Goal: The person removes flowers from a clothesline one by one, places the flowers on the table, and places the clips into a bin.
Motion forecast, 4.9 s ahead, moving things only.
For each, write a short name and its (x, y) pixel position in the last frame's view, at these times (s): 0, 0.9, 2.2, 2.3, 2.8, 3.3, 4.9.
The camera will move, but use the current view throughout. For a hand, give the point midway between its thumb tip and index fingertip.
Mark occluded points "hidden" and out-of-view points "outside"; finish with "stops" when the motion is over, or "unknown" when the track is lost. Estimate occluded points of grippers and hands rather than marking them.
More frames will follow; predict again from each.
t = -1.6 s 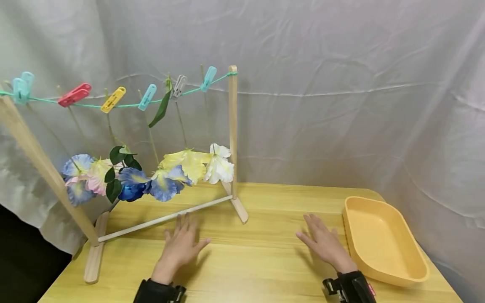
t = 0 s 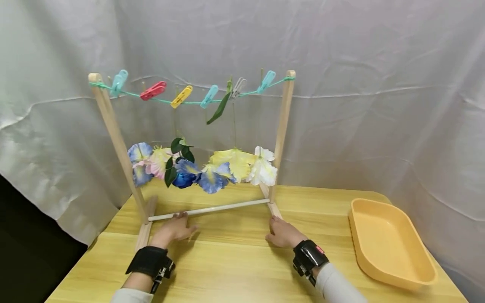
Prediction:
wooden clothesline rack: (209, 210) (205, 212) (163, 234) stops
white flower: (262, 167) (262, 167) (262, 167) (262, 167) (262, 167) (267, 171) (273, 255)
turquoise clothespin: (266, 82) (266, 82) (266, 82) (266, 82) (266, 82) (268, 79) (315, 147)
left hand: (189, 220) (190, 220) (214, 218) (222, 201) (254, 142) (260, 142) (266, 226)
right hand: (265, 228) (267, 227) (262, 211) (262, 198) (278, 87) (272, 69) (316, 140)

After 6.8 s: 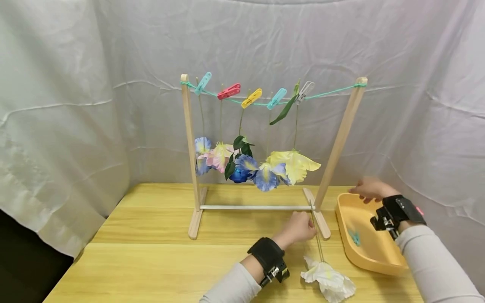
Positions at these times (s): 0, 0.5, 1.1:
left hand: (310, 233) (303, 165) (292, 149)
right hand: (349, 193) (323, 134) (317, 81)

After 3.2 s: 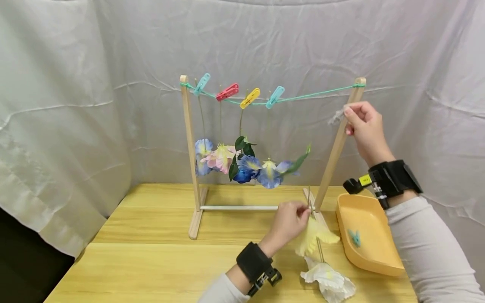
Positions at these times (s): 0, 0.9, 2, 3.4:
yellow flower with a leaf: (314, 236) (301, 275) stops
blue iris flower: (270, 173) (270, 173) (270, 173) (278, 179)
gray clothespin: (337, 116) (372, 239) (365, 241) (365, 241)
left hand: (307, 211) (293, 257) (290, 245) (268, 157)
right hand: (343, 109) (364, 232) (355, 224) (277, 91)

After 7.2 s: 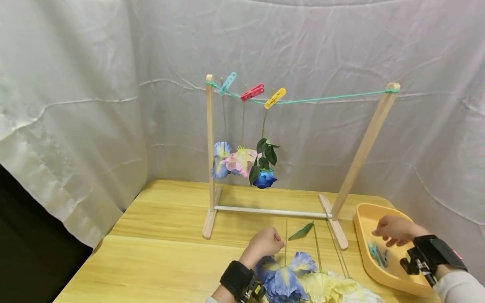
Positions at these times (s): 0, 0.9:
left hand: (279, 245) (251, 143)
right hand: (372, 233) (288, 97)

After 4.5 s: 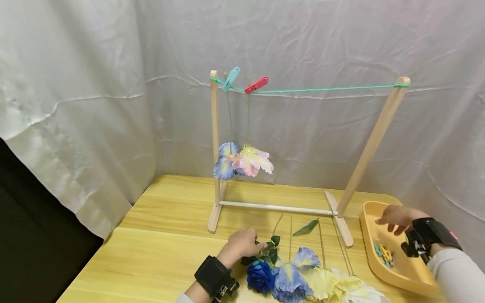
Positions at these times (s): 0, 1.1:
left hand: (258, 249) (241, 139)
right hand: (376, 222) (275, 89)

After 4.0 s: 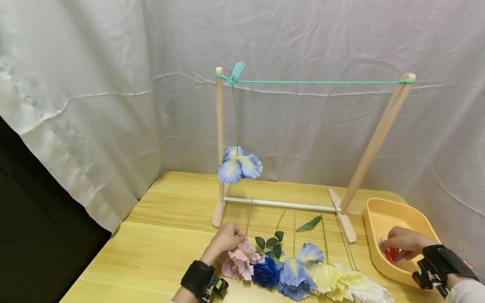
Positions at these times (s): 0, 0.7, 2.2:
light blue iris flower: (239, 165) (239, 165) (250, 165)
left hand: (239, 242) (241, 244) (238, 143)
right hand: (383, 251) (379, 239) (244, 67)

